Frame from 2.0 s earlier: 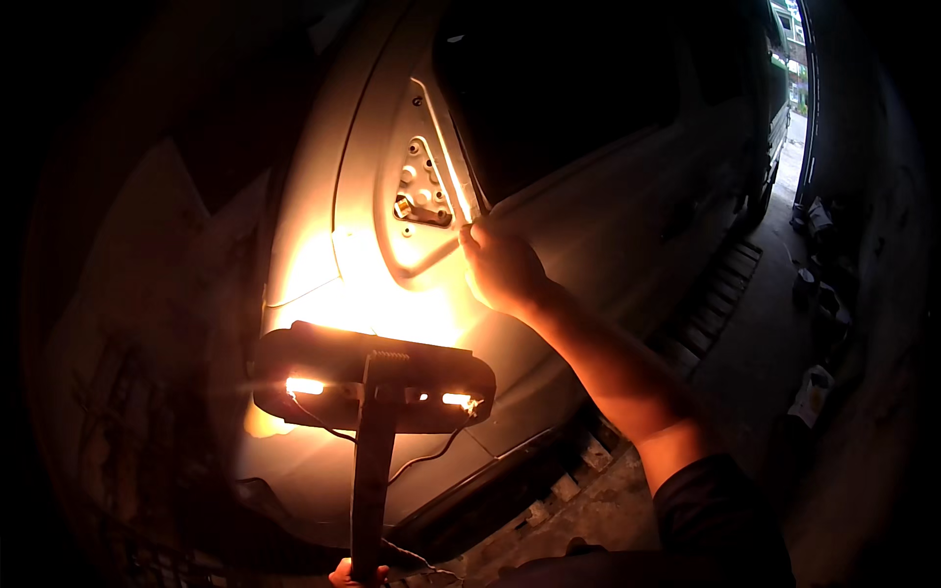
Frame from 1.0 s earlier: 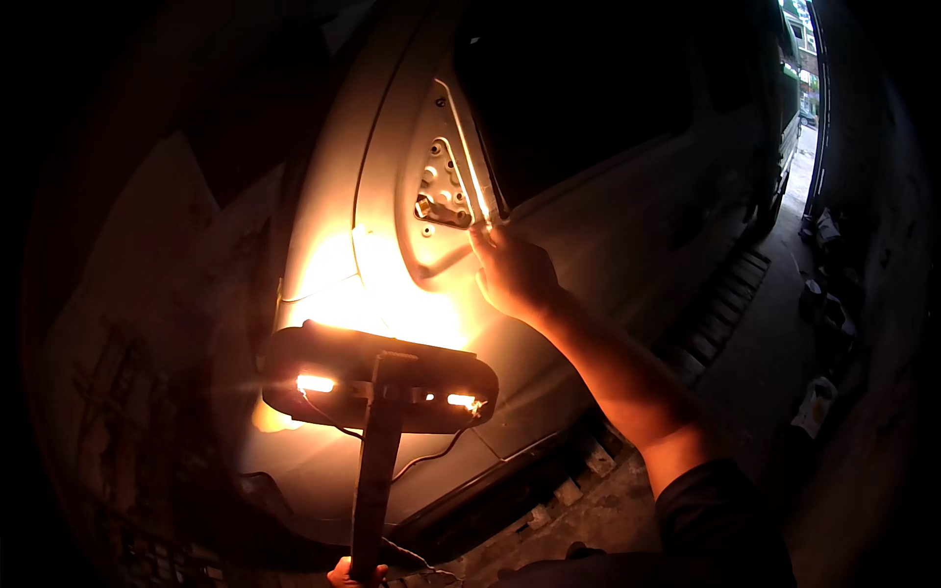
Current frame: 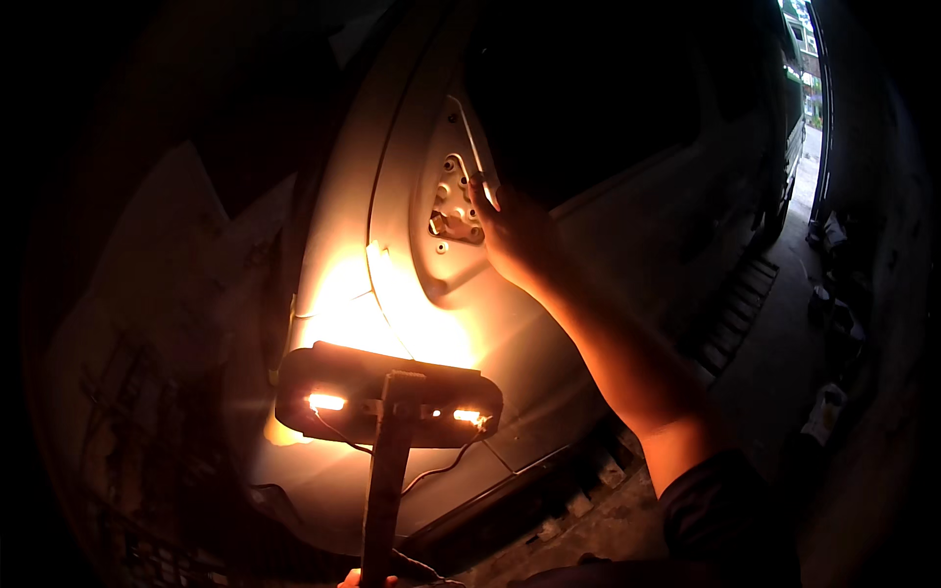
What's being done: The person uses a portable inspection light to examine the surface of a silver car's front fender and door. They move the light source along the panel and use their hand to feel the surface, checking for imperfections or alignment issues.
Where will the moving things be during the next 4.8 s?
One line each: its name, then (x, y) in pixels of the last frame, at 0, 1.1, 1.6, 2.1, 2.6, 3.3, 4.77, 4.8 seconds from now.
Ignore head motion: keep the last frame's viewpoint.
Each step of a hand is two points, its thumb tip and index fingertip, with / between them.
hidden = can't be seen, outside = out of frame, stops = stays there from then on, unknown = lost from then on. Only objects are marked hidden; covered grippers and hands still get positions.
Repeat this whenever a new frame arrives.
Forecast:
portable work lamp with long handle: (396, 422) (412, 426) (400, 433) (392, 437) (384, 442) (372, 446) (347, 446) (346, 445)
left hand: (388, 574)/(382, 575) (389, 566)/(375, 563) (375, 566)/(364, 563) (381, 575)/(370, 575) (386, 586)/(375, 587) (349, 576)/(337, 573) (343, 583)/(334, 583) (343, 582)/(333, 582)
right hand: (487, 216)/(477, 182) (591, 385)/(598, 393) (627, 495)/(621, 500) (619, 472)/(626, 491) (619, 464)/(614, 470) (449, 412)/(450, 376) (377, 371)/(363, 334) (381, 373)/(366, 340)

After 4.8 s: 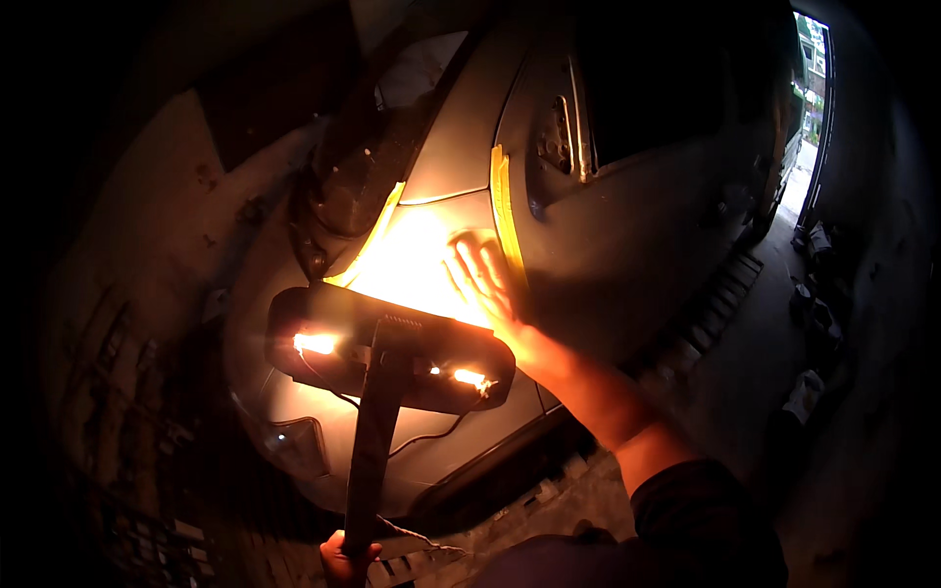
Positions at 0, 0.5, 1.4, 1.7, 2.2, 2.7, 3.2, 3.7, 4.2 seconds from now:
portable work lamp with long handle: (385, 382) (405, 369) (411, 335) (421, 333) (423, 332) (424, 332) (422, 330) (417, 330) (415, 339)
left hand: (377, 544)/(365, 545) (387, 532)/(373, 530) (394, 522)/(380, 510) (398, 518)/(385, 505) (396, 517)/(382, 508) (399, 516)/(385, 509) (396, 516)/(383, 507) (390, 514)/(377, 506) (396, 520)/(380, 520)
right hand: (443, 297)/(441, 256) (574, 441)/(579, 438) (603, 541)/(605, 548) (614, 542)/(618, 553) (604, 539)/(608, 543) (604, 537)/(607, 542) (609, 541)/(610, 545) stops

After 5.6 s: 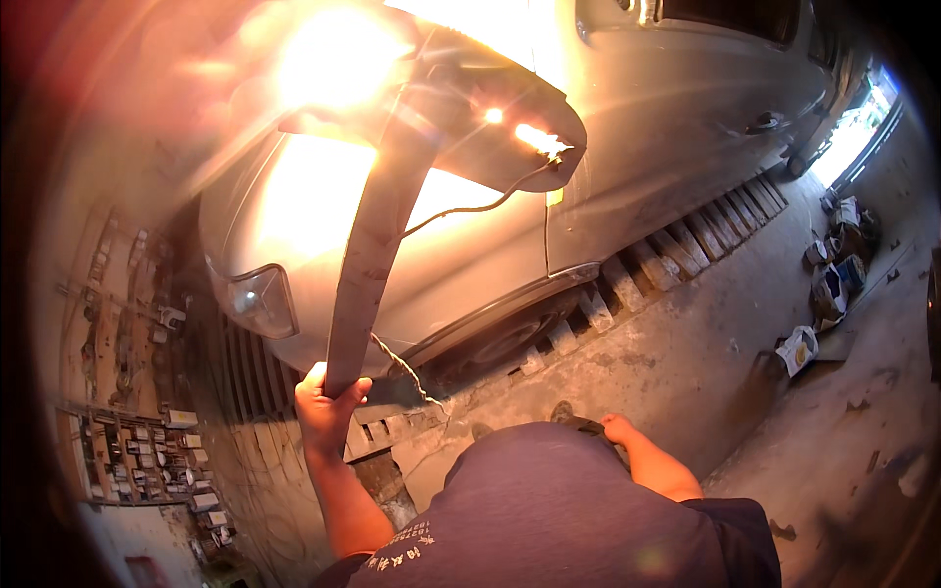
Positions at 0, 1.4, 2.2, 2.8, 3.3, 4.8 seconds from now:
portable work lamp with long handle: (407, 159) (391, 163) (372, 172) (375, 162) (374, 159) (384, 173)
left hand: (366, 380)/(352, 379) (363, 388)/(347, 389) (357, 396)/(342, 397) (359, 393)/(344, 394) (361, 393)/(345, 395) (365, 388)/(350, 389)
right hand: (601, 421)/(598, 424) (482, 305)/(497, 311) (493, 288)/(493, 288) (526, 307)/(521, 307) (524, 312)/(524, 304) (562, 282)/(558, 274)

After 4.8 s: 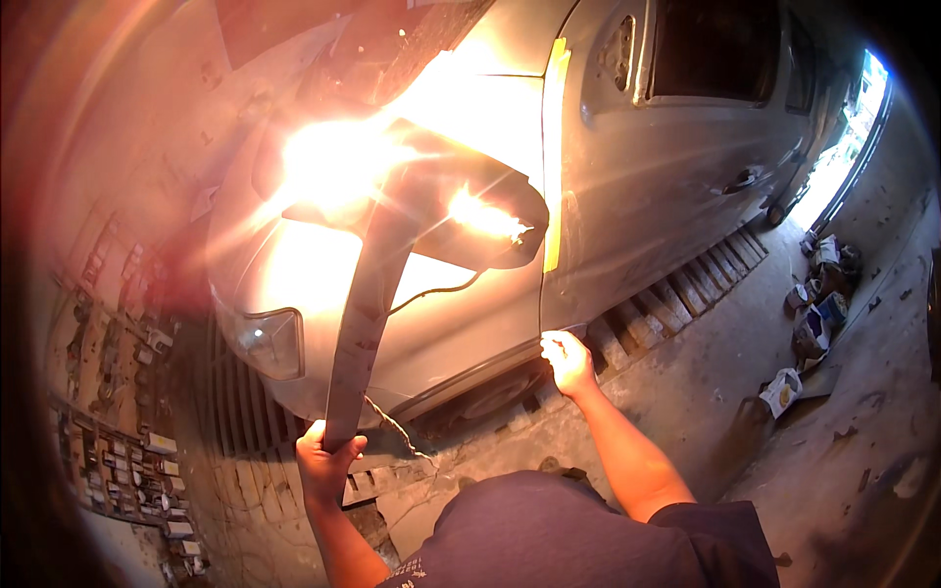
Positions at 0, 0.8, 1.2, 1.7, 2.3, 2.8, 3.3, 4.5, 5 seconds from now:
portable work lamp with long handle: (390, 235) (421, 236) (429, 230) (443, 227) (414, 228) (419, 221) (442, 245) (369, 286) (369, 284)
left hand: (363, 437)/(348, 436) (373, 430)/(358, 428) (373, 427)/(359, 425) (377, 424)/(360, 419) (366, 424)/(349, 421) (368, 419)/(358, 410) (380, 428)/(368, 424) (349, 468)/(338, 464) (349, 467)/(336, 462)
right hand: (549, 344)/(546, 336) (556, 361)/(551, 353) (557, 368)/(554, 361) (561, 372)/(559, 364) (552, 375)/(549, 370) (561, 378)/(558, 372) (563, 377)/(562, 370) (436, 178)/(431, 124) (429, 183)/(431, 124)

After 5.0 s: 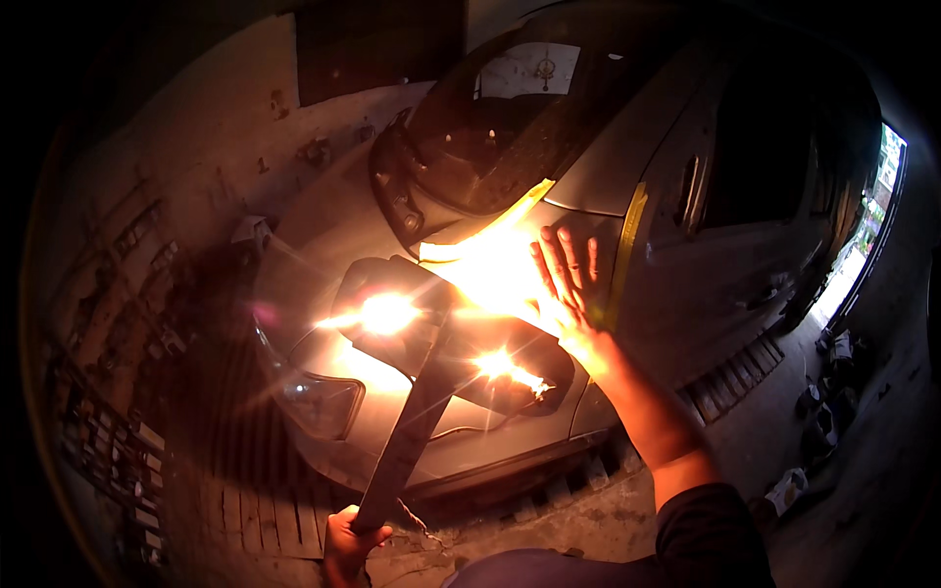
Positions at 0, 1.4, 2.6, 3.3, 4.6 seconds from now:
portable work lamp with long handle: (437, 373) (423, 367) (416, 360) (416, 369) (384, 361)
right hand: (518, 300)/(530, 249) (599, 447)/(604, 455) (548, 288)/(585, 235) (550, 340)/(561, 297) (532, 288)/(577, 237)

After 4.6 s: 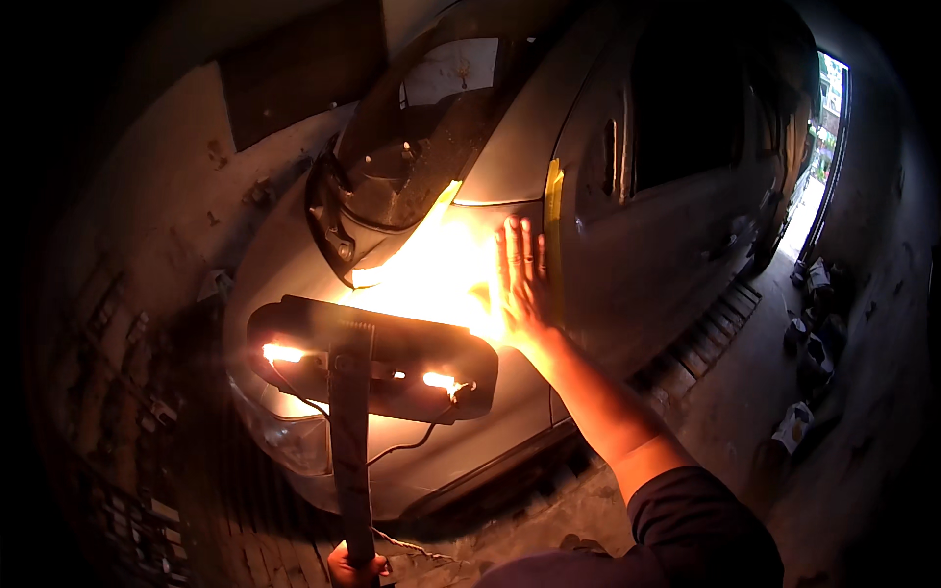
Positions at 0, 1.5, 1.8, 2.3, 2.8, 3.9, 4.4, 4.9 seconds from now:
portable work lamp with long handle: (348, 391) (346, 396) (348, 399) (364, 407) (358, 408) (345, 390) (355, 386) (344, 387)
right hand: (467, 290)/(500, 230) (454, 302)/(473, 243) (459, 334)/(470, 284) (458, 305)/(456, 251) (463, 355)/(444, 313) (477, 319)/(486, 272) (479, 315)/(504, 274) (487, 334)/(513, 289)

